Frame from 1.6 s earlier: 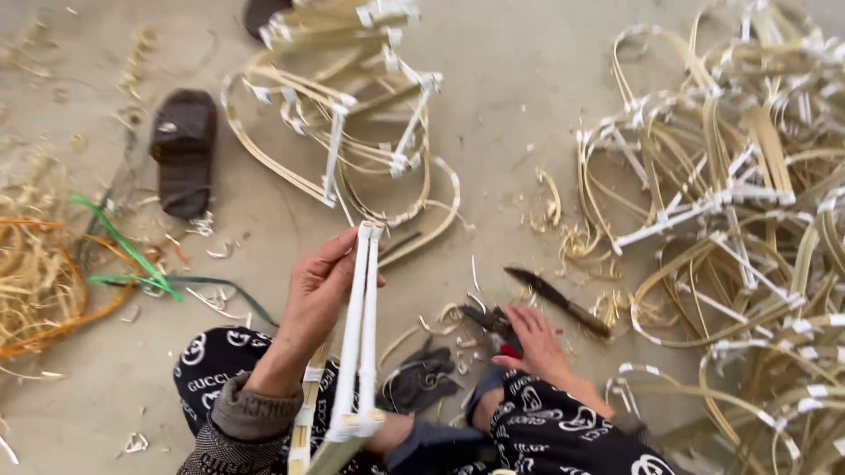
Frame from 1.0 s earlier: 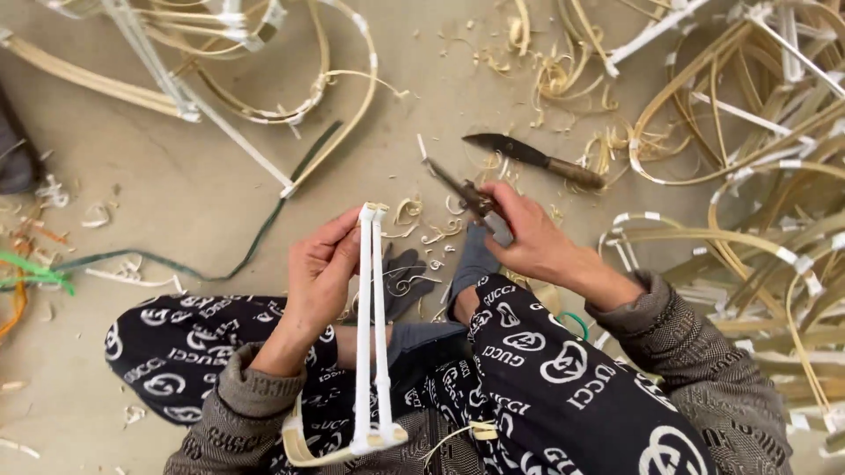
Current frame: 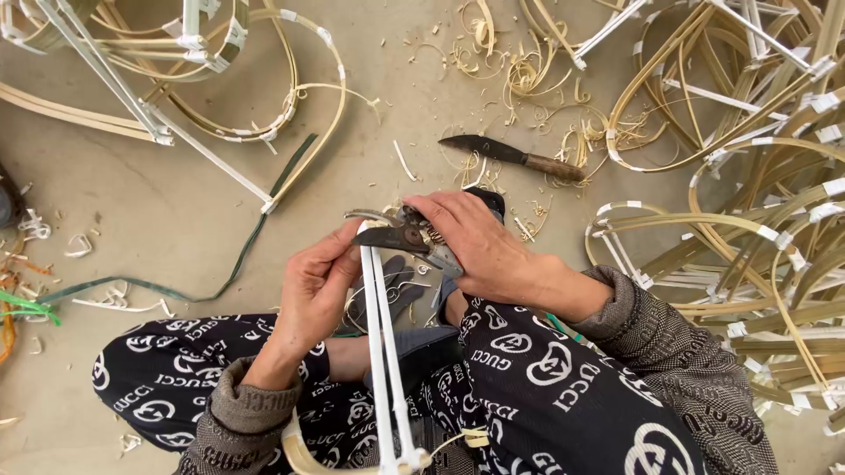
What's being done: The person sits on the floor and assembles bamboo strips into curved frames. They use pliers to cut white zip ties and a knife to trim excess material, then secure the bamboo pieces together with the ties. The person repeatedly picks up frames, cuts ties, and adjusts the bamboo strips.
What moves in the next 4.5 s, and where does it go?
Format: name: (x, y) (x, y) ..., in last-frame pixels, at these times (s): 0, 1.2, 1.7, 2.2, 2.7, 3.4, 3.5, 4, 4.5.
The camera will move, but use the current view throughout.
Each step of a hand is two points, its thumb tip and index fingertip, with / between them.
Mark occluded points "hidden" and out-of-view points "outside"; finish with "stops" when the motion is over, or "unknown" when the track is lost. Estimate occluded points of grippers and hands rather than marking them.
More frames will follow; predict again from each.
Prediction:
U-shaped bamboo frame with white crossbars: (370, 369) (371, 254) (360, 340) (379, 378) (377, 384) (308, 176) (303, 170) (398, 173) (642, 30)
red-handled pruning shears: (416, 237) (430, 154) (410, 200) (408, 234) (417, 237) (442, 226) (437, 229) (449, 228) (449, 228)
left hand: (360, 252)/(370, 220) (319, 318)/(320, 260) (362, 237)/(372, 211) (364, 261)/(371, 236) (368, 264)/(380, 246) (196, 178)/(192, 141) (187, 188)/(161, 141) (348, 244)/(309, 169) (213, 174)/(183, 142)
right hand: (440, 261)/(412, 193) (397, 197)/(399, 182) (398, 257)/(388, 203) (441, 232)/(426, 193) (460, 199)/(451, 167) (447, 248)/(457, 184) (450, 257)/(455, 191) (429, 213)/(415, 204) (634, 56)/(620, 38)

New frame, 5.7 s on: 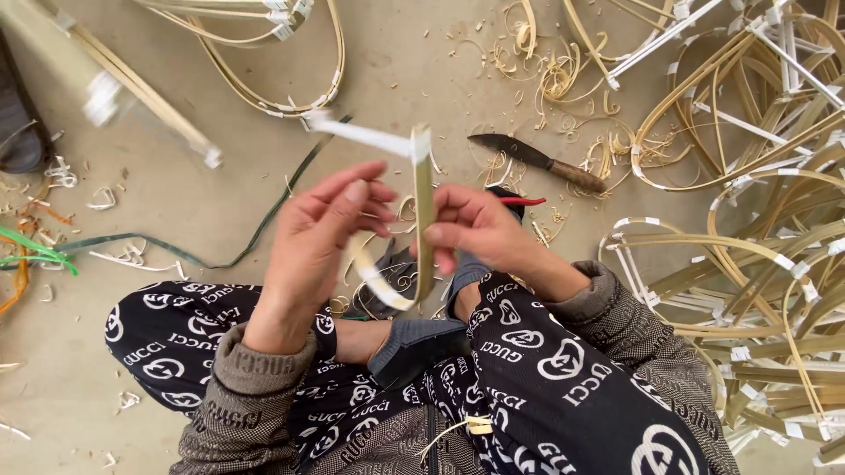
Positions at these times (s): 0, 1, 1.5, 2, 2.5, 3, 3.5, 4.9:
U-shaped bamboo frame with white crossbars: (393, 211) (388, 223) (318, 261) (368, 333) (390, 344) (361, 354) (349, 365) (397, 246)
red-handled pruning shears: (508, 206) (508, 206) (508, 206) (482, 202) (457, 224) (463, 227) (458, 241) (477, 167)
left hand: (357, 189)/(379, 167) (341, 140)/(341, 110) (349, 179)/(355, 142) (384, 229)/(396, 209) (396, 240)/(407, 222) (389, 246)/(404, 220) (391, 258)/(411, 239) (368, 258)/(391, 212)
right hand: (433, 231)/(423, 223) (437, 327)/(411, 317) (482, 262)/(490, 193) (478, 238)/(470, 198) (478, 251)/(445, 196) (471, 265)/(440, 198) (463, 276)/(438, 210) (433, 197)/(437, 189)

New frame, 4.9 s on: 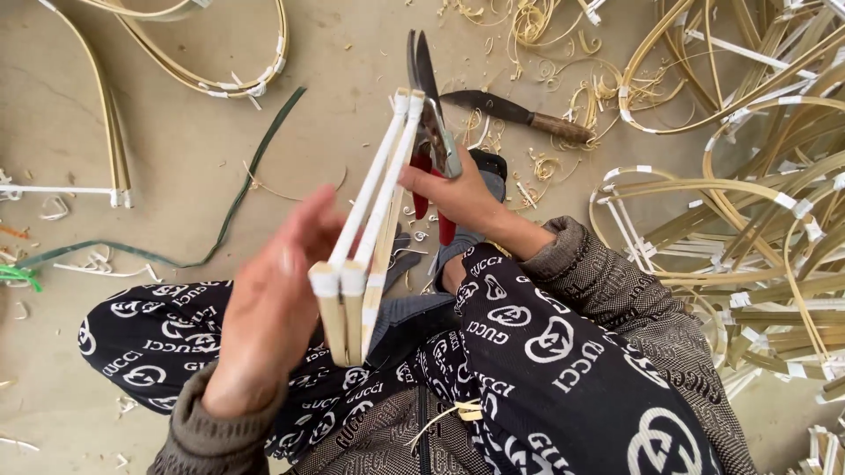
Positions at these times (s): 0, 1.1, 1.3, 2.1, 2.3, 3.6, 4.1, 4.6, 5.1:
U-shaped bamboo frame with white crossbars: (370, 231) (232, 241) (285, 185) hidden hidden hidden hidden hidden hidden
U-shaped bamboo frame with white crossbars: (55, 112) (55, 112) (55, 112) outside (5, 129) (344, 172) (270, 253) (271, 365) (351, 353)
red-handled pruning shears: (433, 139) (438, 165) (429, 188) (432, 192) (432, 192) (432, 192) (432, 192) (442, 173) (397, 213)
left hand: (321, 257)/(344, 201) (212, 137)/(214, 112) (183, 140)/(183, 108) (134, 198)/(115, 186) (79, 219)/(62, 190) (281, 220)/(306, 197) (213, 153)/(203, 120) (326, 227)/(339, 195) (355, 231)/(363, 207)
right hand: (400, 174)/(404, 164) (436, 198)/(449, 123) (433, 226)/(428, 162) (638, 35)/(629, 13) (477, 117)/(469, 81) (406, 159)/(391, 161) (435, 247)/(425, 184) (456, 212)/(446, 170) (443, 216)/(426, 164)

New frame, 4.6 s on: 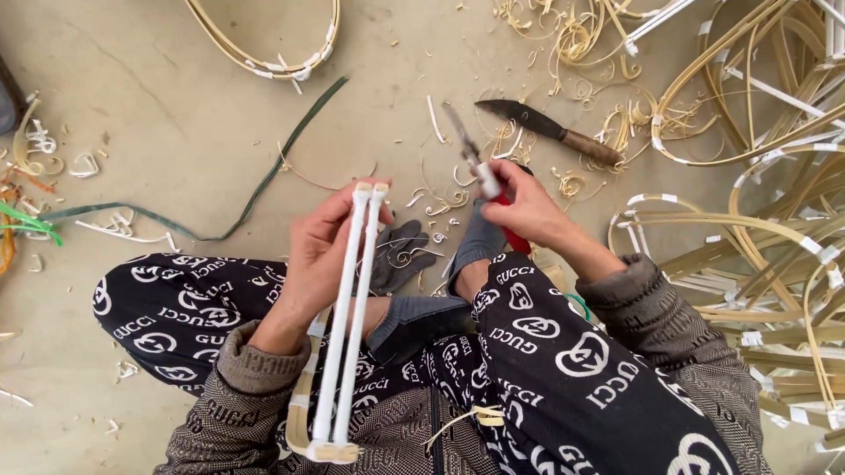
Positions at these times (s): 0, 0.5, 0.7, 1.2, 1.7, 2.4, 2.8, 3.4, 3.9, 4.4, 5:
U-shaped bamboo frame with white crossbars: (333, 336) (393, 339) (380, 320) (398, 299) (403, 293) (379, 271) (413, 194) (383, 294) (402, 324) (405, 336) (412, 328)
red-handled pruning shears: (483, 174) (452, 205) (488, 181) (475, 204) (478, 208) (498, 170) (511, 120) (498, 158) (550, 192) (503, 210) (535, 208)
left hand: (365, 213)/(380, 182) (389, 221)/(399, 198) (385, 211)/(397, 189) (411, 210)/(423, 190) (415, 212)/(428, 199) (376, 178)/(387, 178) (355, 236)/(342, 162) (407, 194)/(422, 171) (394, 205)/(406, 183) (400, 210)/(412, 189) (400, 201)/(411, 183)
right hand: (483, 215)/(477, 173) (475, 217)/(469, 163) (480, 214)/(475, 150) (487, 245)/(462, 178) (462, 240)/(457, 185) (471, 181)/(480, 170) (451, 168)/(452, 147) (444, 217)/(437, 193) (482, 232)/(480, 212) (469, 230)/(466, 205) (480, 222)/(485, 179)

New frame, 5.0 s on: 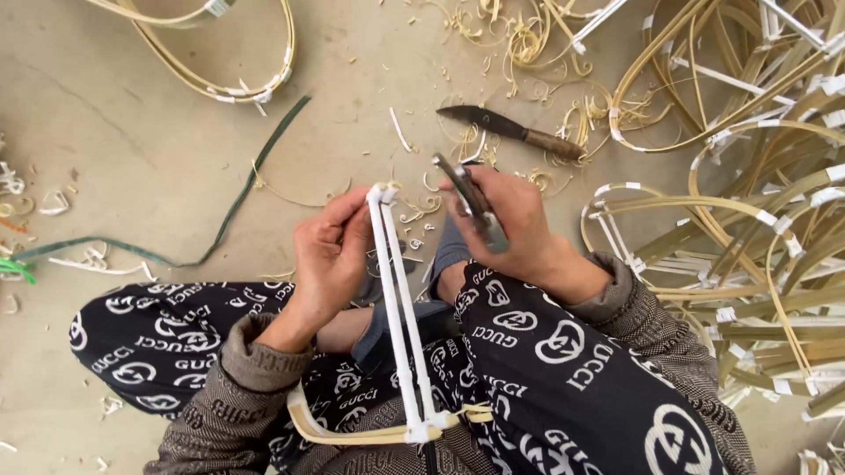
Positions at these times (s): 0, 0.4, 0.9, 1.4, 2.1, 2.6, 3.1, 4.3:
U-shaped bamboo frame with white crossbars: (385, 330) (388, 325) (386, 312) (388, 312) (322, 212) (386, 152) (401, 162) (280, 131)
red-handled pruning shears: (471, 202) (439, 206) (445, 199) (446, 212) (423, 169) (445, 161) stops
left hand: (371, 210)/(380, 192) (378, 212)/(387, 190) (390, 206)/(399, 185) (398, 217)/(410, 203) (267, 148)/(268, 116) (327, 182)/(304, 104) (330, 158)/(334, 116) (203, 235)/(240, 250)
right hand: (451, 223)/(450, 181) (447, 216)/(444, 177) (455, 229)/(438, 169) (440, 238)/(437, 188) (414, 204)/(429, 140) (435, 156)/(418, 142) (425, 153)/(402, 150) (406, 183)/(395, 171)

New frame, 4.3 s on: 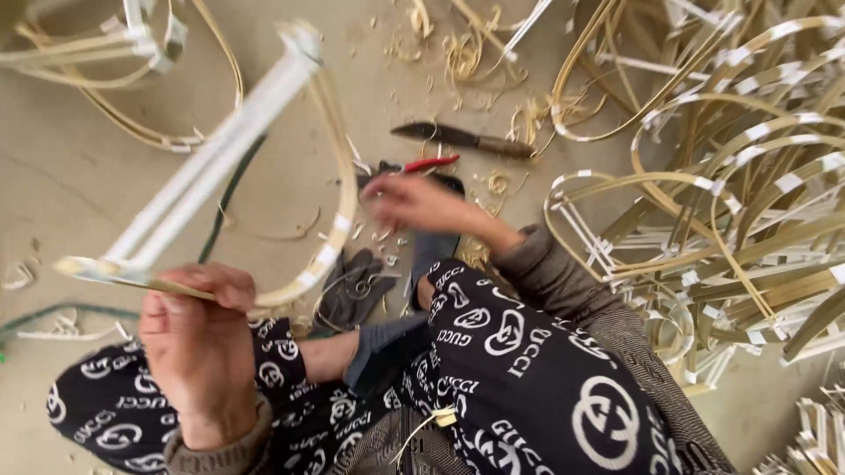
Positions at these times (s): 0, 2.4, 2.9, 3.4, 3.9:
U-shaped bamboo frame with white crossbars: (238, 185) (212, 157) outside outside outside
green-handled scissors: hidden (474, 241) (461, 163) (169, 167) (191, 151)
left hand: (175, 294)/(214, 302) (65, 217)/(105, 229) outside outside outside
right hand: (377, 209)/(365, 199) (481, 267)/(494, 233) (465, 214)/(477, 189) (231, 218)/(149, 110) (227, 199)/(189, 100)

